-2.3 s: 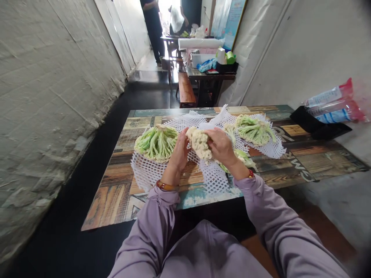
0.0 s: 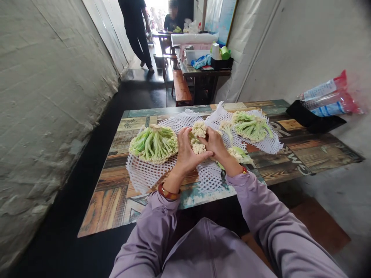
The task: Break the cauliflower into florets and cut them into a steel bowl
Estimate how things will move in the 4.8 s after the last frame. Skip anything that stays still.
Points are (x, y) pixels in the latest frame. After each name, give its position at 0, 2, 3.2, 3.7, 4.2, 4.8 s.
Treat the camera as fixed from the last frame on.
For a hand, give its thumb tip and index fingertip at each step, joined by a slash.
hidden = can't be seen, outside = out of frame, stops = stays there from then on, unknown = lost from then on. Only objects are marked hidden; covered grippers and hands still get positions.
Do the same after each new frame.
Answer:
partly broken cauliflower head: (199, 139) (189, 140) (196, 142) (196, 145) (196, 144) (193, 144)
right hand: (197, 136)/(199, 133) (195, 139)/(193, 135) (222, 131)/(223, 132) (199, 142)/(199, 142) (202, 137)/(203, 142) (218, 125)/(214, 129)

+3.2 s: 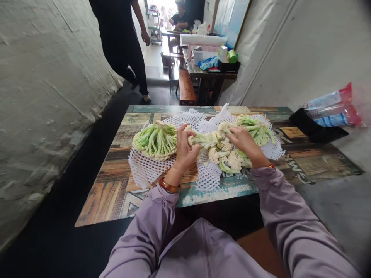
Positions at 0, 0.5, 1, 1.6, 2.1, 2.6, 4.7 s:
partly broken cauliflower head: (202, 141) (202, 144) (201, 143) (199, 143) (199, 141) (200, 126) (191, 127)
green-stemmed cauliflower head: (256, 130) (256, 130) (256, 130) (256, 130) (256, 130) (256, 130) (212, 139)
left hand: (195, 146)/(195, 139) (205, 143)/(195, 126) (201, 145)/(197, 129) (189, 139)/(183, 125) (199, 141)/(191, 123) (191, 137)/(189, 127) (193, 136)/(191, 124)
right hand: (226, 133)/(227, 135) (203, 142)/(203, 142) (206, 137)/(206, 142) (224, 127)/(219, 130) (199, 150)/(195, 137) (206, 128)/(206, 119) (226, 140)/(219, 138)

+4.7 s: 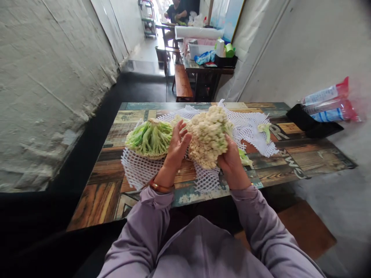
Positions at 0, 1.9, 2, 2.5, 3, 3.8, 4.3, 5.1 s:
green-stemmed cauliflower head: (208, 137) (203, 148) (201, 150) (198, 149) (199, 147) (203, 142) (201, 146) (196, 148)
left hand: (187, 135)/(185, 122) (194, 148)/(197, 148) (188, 148)/(192, 147) (189, 142)/(192, 140) (189, 135)/(191, 124) (205, 145)/(196, 133) (201, 147)/(199, 135) (191, 149)/(183, 136)
right hand: (222, 138)/(214, 136) (224, 123)/(214, 132) (222, 124)/(218, 132) (230, 135)/(232, 126) (206, 150)/(197, 140) (210, 142)/(207, 132) (212, 135)/(210, 137) (237, 141)/(239, 123)

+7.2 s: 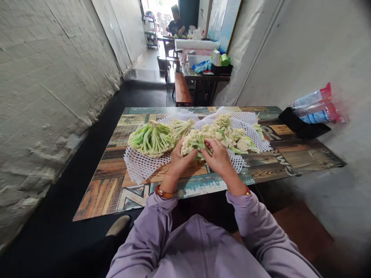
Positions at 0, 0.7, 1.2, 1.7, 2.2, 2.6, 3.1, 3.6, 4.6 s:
green-stemmed cauliflower head: (195, 144) (200, 146) (192, 147) (191, 148) (193, 147) (195, 149) (195, 152) (190, 151) (194, 148)
left hand: (196, 149)/(190, 139) (196, 152)/(195, 142) (182, 143)/(180, 140) (184, 142)/(181, 139) (189, 145)/(186, 138) (189, 147)/(186, 139) (185, 147)/(182, 140) (185, 146)/(182, 139) (194, 151)/(187, 138)
right hand: (203, 150)/(202, 141) (215, 137)/(213, 141) (217, 139)/(222, 133) (205, 147)/(202, 138) (198, 142)/(199, 143) (213, 132)/(207, 136) (227, 125)/(225, 128) (194, 157)/(191, 149) (199, 144)/(197, 146)

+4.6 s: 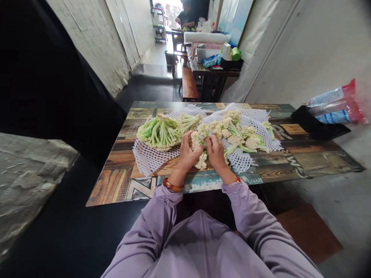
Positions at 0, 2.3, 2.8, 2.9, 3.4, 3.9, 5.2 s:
green-stemmed cauliflower head: (201, 144) (198, 147) (204, 141) (208, 137) (202, 150) (205, 149) (192, 144)
left hand: (201, 146)/(194, 133) (186, 136)/(195, 137) (185, 134)/(200, 135) (186, 134)/(195, 133) (195, 143)/(199, 135) (197, 143)/(201, 140) (182, 132)/(189, 129)
right hand: (207, 139)/(204, 141) (217, 146)/(212, 134) (212, 137)/(207, 130) (217, 132)/(214, 127) (207, 143)/(204, 141) (204, 141)/(205, 142) (219, 130)/(219, 123)

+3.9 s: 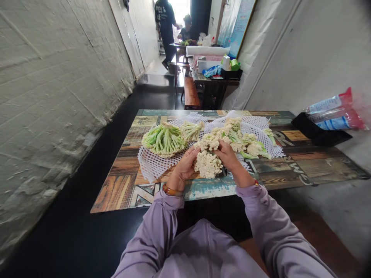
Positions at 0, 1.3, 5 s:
green-stemmed cauliflower head: (208, 155) (196, 151) (195, 150)
left hand: (201, 149)/(205, 147) (186, 139)/(193, 136) (193, 148)/(193, 137)
right hand: (207, 148)/(208, 148) (222, 137)/(221, 130) unknown

